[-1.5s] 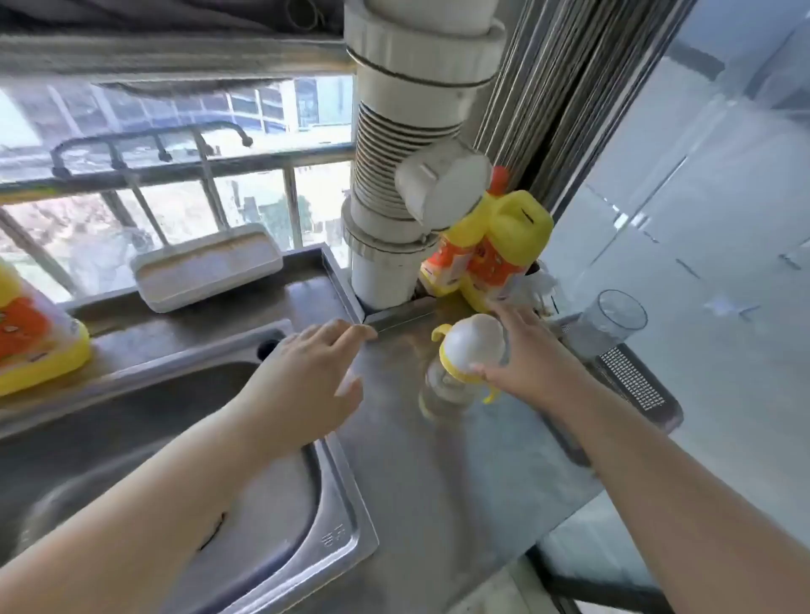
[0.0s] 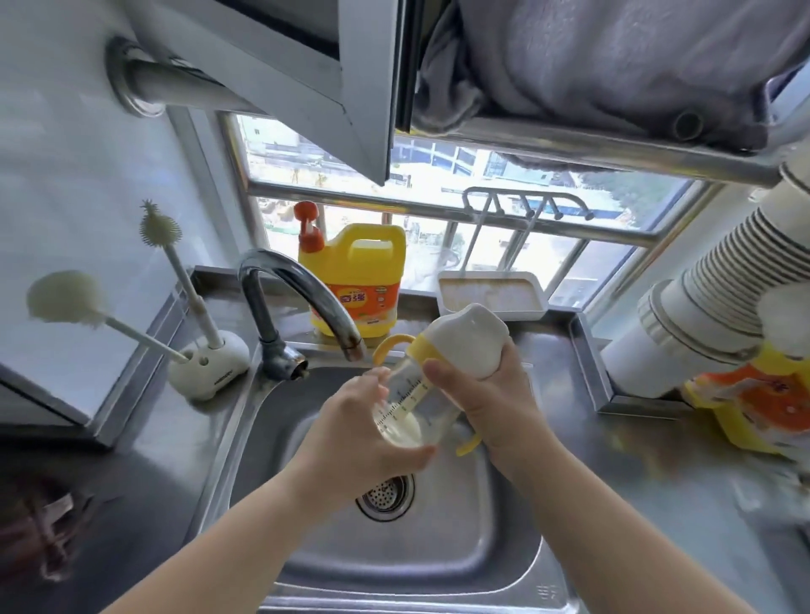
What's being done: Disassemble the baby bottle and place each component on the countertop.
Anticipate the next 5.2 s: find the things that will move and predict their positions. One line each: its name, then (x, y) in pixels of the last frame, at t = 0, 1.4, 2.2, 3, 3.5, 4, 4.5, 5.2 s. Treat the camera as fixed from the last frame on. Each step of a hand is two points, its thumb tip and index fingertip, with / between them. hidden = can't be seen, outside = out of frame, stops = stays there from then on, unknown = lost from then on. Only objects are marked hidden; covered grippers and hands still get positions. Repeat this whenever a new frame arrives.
clear baby bottle body: (415, 408) (429, 423) (468, 427) (484, 425) (527, 382) (561, 393) (572, 393) (595, 392)
white dome bottle cap: (468, 341) (504, 359) (560, 355) (617, 331) (709, 333) (730, 376) (703, 356) (555, 364)
yellow collar ring with handles: (430, 360) (460, 382) (494, 376) (537, 361) (644, 354) (673, 393) (626, 385) (487, 396)
pale yellow straw: (413, 398) (452, 429) (479, 408) (521, 386) (634, 371) (662, 407) (594, 409) (463, 413)
left hand: (435, 454)/(402, 377) (461, 473)/(431, 393) (497, 474)/(476, 405) (510, 470)/(489, 397) (548, 419)/(526, 364) (580, 419)/(548, 364) (603, 367)/(589, 368) (487, 386)/(492, 389)
right hand: (421, 372)/(460, 326) (495, 394)/(488, 364) (500, 398)/(503, 331) (546, 381)/(560, 311) (648, 358)/(681, 319) (686, 402)/(707, 363) (631, 399)/(664, 346) (486, 394)/(511, 334)

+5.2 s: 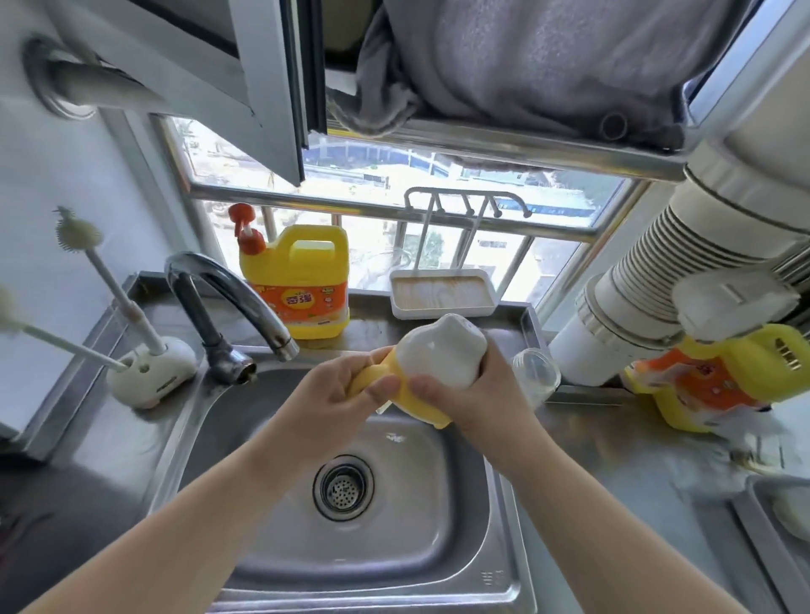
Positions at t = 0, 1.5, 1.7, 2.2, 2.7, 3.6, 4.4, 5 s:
white dome bottle cap: (440, 353) (530, 426) (541, 443) (514, 465) (535, 478) stops
yellow collar ring with handles: (408, 389) (415, 427) (406, 422) (410, 438) (394, 418) (374, 410) (381, 408) (385, 403)
yellow bottle spout: hidden (443, 415) (431, 410) (435, 422) (424, 403) (402, 408) (410, 407) (427, 425)
pale yellow straw: (383, 406) hidden hidden hidden hidden (332, 379) (372, 404) (401, 422)
left hand: (405, 379)/(414, 382) (418, 424)/(416, 417) (402, 422)/(399, 427) (407, 424)/(408, 418) (397, 433)/(397, 425) (375, 394)/(382, 397) (382, 404)/(384, 409) (380, 394)/(386, 398)
right hand: (402, 386)/(435, 328) (514, 465)/(510, 390) (526, 469)/(531, 406) (505, 483)/(511, 430) (422, 408)/(433, 363) (375, 415)/(390, 380) (390, 412)/(394, 366) (420, 431)/(402, 378)

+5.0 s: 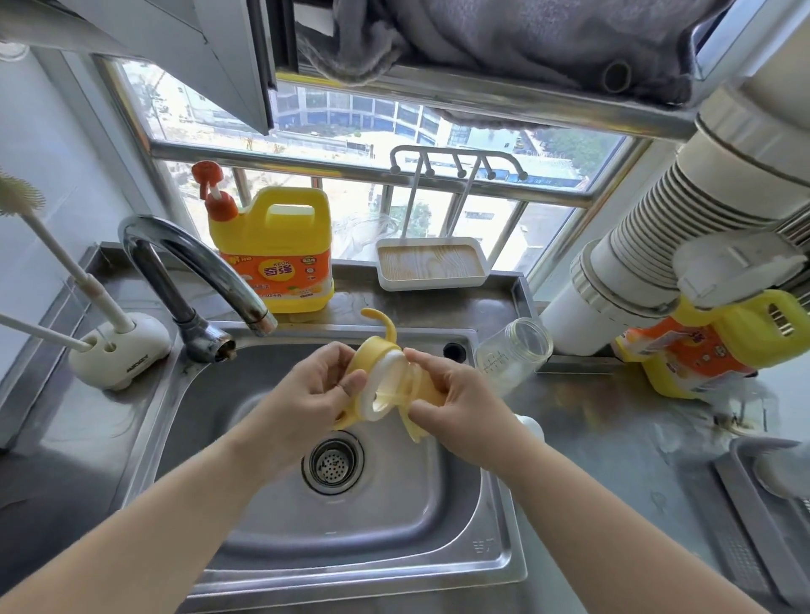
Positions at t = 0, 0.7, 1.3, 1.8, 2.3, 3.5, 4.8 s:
yellow collar ring with handles: (373, 379) (420, 395) (525, 399) (527, 387) (535, 405) hidden (523, 406)
yellow bottle spout: (419, 400) (529, 420) (628, 432) (630, 431) (622, 430) (500, 409) (542, 539)
pale yellow straw: (391, 398) (481, 401) (579, 403) (583, 408) (574, 408) hidden (507, 495)
left hand: (368, 369)/(374, 373) (416, 371)/(421, 379) (534, 380)/(539, 377) (535, 383)/(523, 372) (537, 382)/(545, 380) (485, 401)/(497, 404) (496, 498)/(504, 497)
right hand: (412, 406)/(392, 351) (512, 411)/(517, 390) (616, 422)/(617, 401) (626, 421)/(614, 411) (617, 419)/(606, 409) (500, 405)/(493, 383) (538, 543)/(534, 524)

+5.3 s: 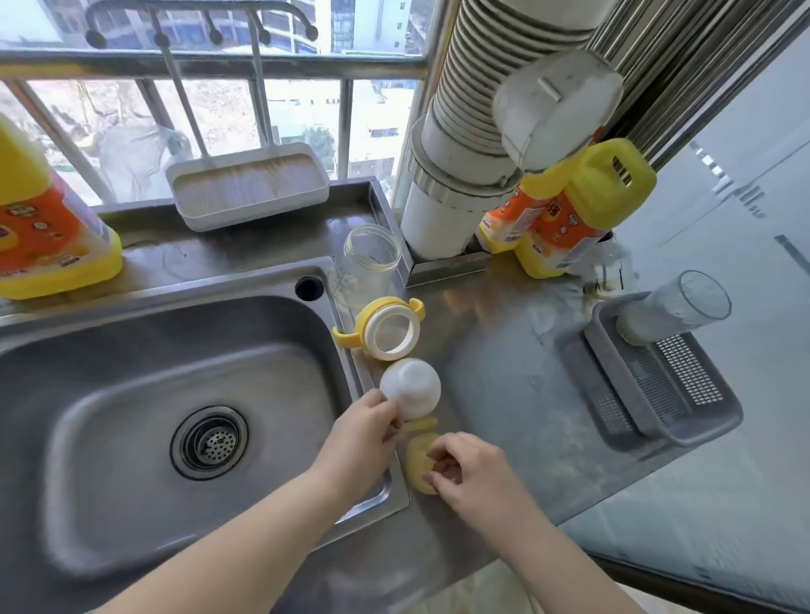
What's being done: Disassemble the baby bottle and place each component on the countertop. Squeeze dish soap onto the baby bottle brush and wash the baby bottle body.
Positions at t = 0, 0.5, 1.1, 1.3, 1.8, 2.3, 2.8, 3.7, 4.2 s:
pale yellow straw: (419, 425) (382, 430) hidden hidden hidden hidden hidden hidden hidden
left hand: (398, 430)/(399, 427) (343, 409)/(347, 395) outside outside outside outside outside outside outside
right hand: (425, 476)/(427, 463) (390, 411)/(396, 413) (103, 375)/(97, 373) outside outside outside outside outside outside

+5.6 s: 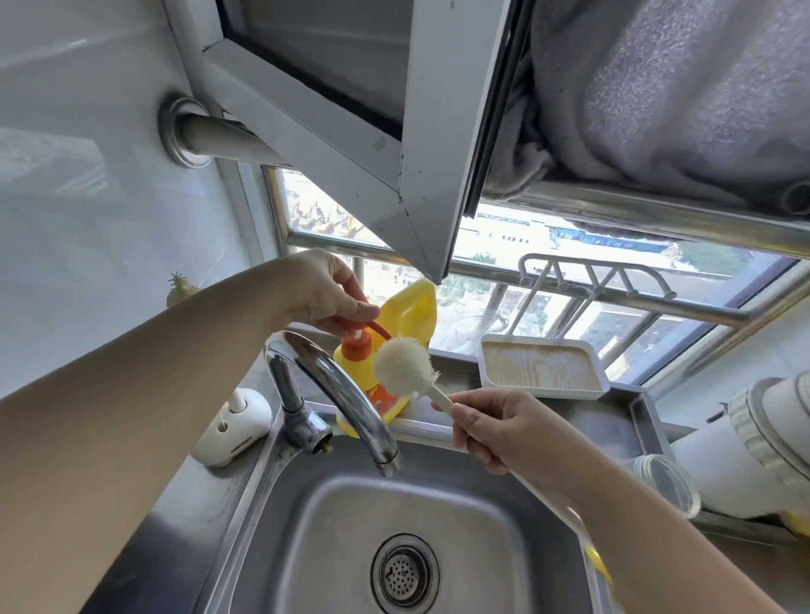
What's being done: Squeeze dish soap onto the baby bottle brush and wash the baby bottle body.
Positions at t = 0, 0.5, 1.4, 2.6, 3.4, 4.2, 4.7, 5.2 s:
clear baby bottle body: (661, 486) (661, 486) (661, 486) (661, 486) (620, 488) (457, 514) (458, 512) (456, 518)
long-handled white bottle brush: (453, 408) (446, 404) (501, 439) outside (775, 563) (559, 519) (544, 537) (554, 506)
left hand: (382, 321)/(368, 314) (384, 319)/(372, 313) (385, 309)/(369, 307) (632, 544)/(617, 474) (658, 547)/(651, 459) (476, 579)/(471, 474) (469, 570)/(474, 467) (473, 590)/(472, 471)
right hand: (448, 408)/(426, 411) (438, 402)/(418, 406) (493, 437)/(472, 443) outside (772, 577)/(751, 546) (548, 499)/(547, 511) (522, 517)/(531, 532) (542, 522)/(545, 522)

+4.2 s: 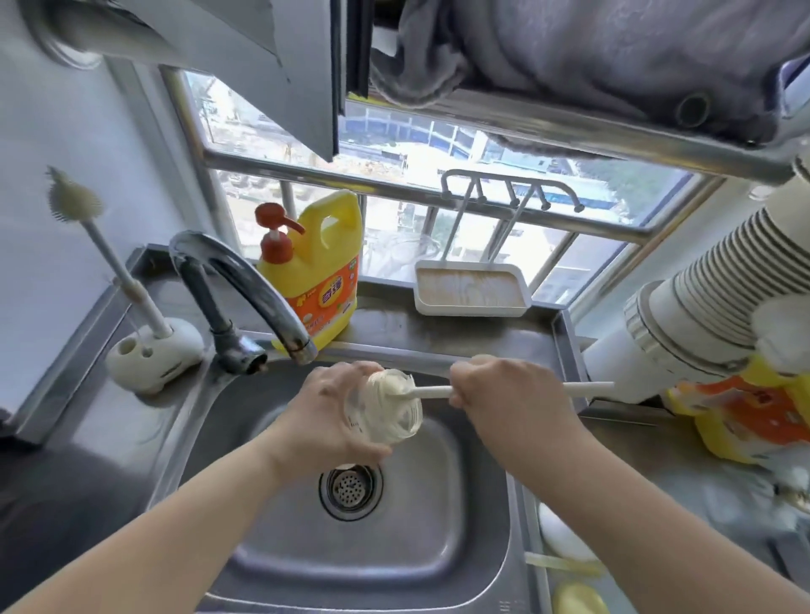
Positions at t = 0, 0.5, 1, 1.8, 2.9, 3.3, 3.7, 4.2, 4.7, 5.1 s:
clear baby bottle body: (380, 406) (381, 406) (378, 410) (373, 416) (367, 433) (394, 437) (400, 438) (410, 440) (395, 422) (395, 413)
long-handled white bottle brush: (462, 392) (451, 412) (460, 385) (444, 449) (465, 428) (454, 469) (469, 482) (456, 477) (487, 439) (469, 445)
left hand: (392, 451)/(392, 369) (387, 448)/(395, 365) (386, 458)/(393, 368) (378, 463)/(385, 375) (376, 485)/(378, 388) (411, 494)/(406, 379) (401, 494)/(417, 386) (407, 487)/(425, 389) (394, 472)/(404, 374) (396, 460)/(403, 368)
right hand: (454, 378)/(452, 388) (433, 398)/(441, 410) (451, 402)/(450, 397) (428, 426)/(443, 440) (454, 442)/(461, 439) (446, 458)/(445, 492) (464, 477)/(456, 497) (442, 465)/(451, 496) (470, 425)/(478, 439) (462, 432)/(461, 455)

